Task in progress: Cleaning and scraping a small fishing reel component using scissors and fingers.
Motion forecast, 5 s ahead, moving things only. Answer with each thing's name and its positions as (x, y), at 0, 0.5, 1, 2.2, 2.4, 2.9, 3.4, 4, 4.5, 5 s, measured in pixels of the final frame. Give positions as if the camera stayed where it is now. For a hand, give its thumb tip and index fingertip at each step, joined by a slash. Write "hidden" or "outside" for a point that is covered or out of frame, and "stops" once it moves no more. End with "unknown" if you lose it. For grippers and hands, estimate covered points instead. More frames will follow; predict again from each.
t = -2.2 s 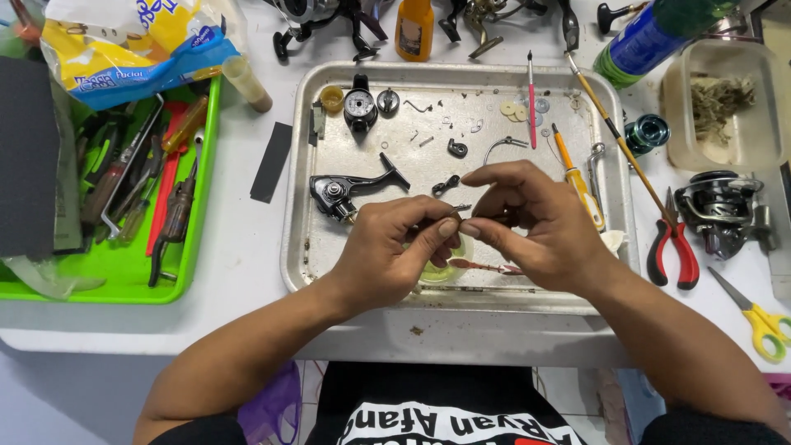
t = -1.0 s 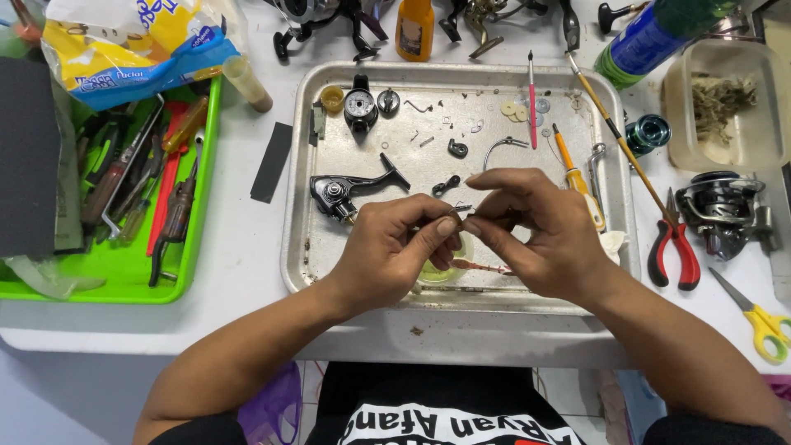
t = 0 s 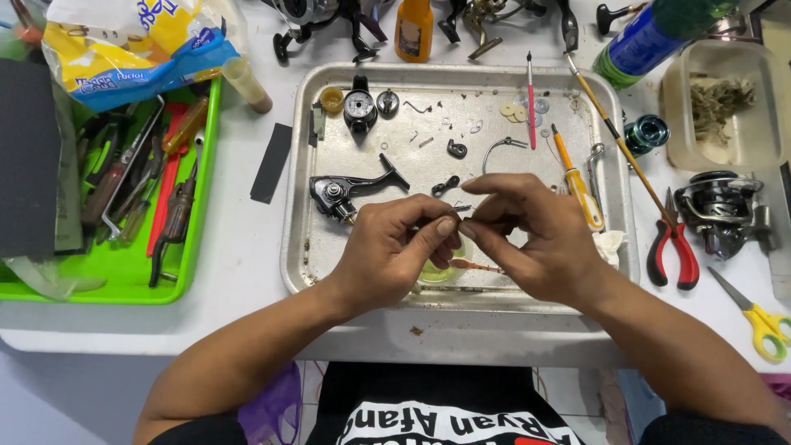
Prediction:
tiny dark metal reel component: (460, 221) (470, 212) (474, 211) (467, 217) (468, 217) (463, 224) (461, 226) (459, 227) (469, 214) (460, 232)
left hand: (449, 220)/(461, 225) (446, 216)/(457, 223) (437, 199)/(447, 217) (448, 220)/(458, 234) (449, 221)/(459, 235) (451, 220)/(458, 236) (452, 221)/(459, 237) (451, 218)/(458, 235) (446, 219)/(457, 223) (451, 225)/(462, 235)
right hand: (469, 223)/(469, 184) (480, 207)/(483, 168) (480, 214)/(482, 202) (475, 215)/(484, 206) (473, 215)/(485, 199) (470, 228)/(482, 212) (469, 226)/(482, 215) (463, 227)/(474, 211) (477, 218)/(476, 208) (466, 248)/(467, 226)

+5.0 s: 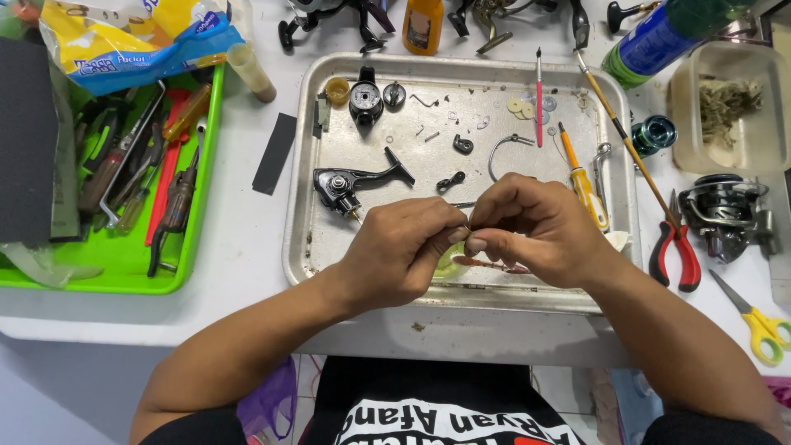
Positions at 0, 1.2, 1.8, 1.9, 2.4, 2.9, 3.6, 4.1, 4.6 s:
left hand: (460, 221)/(471, 231) (449, 208)/(454, 223) (451, 211)/(454, 232) (452, 211)/(455, 232) (451, 208)/(454, 229) (452, 213)/(455, 234) stops

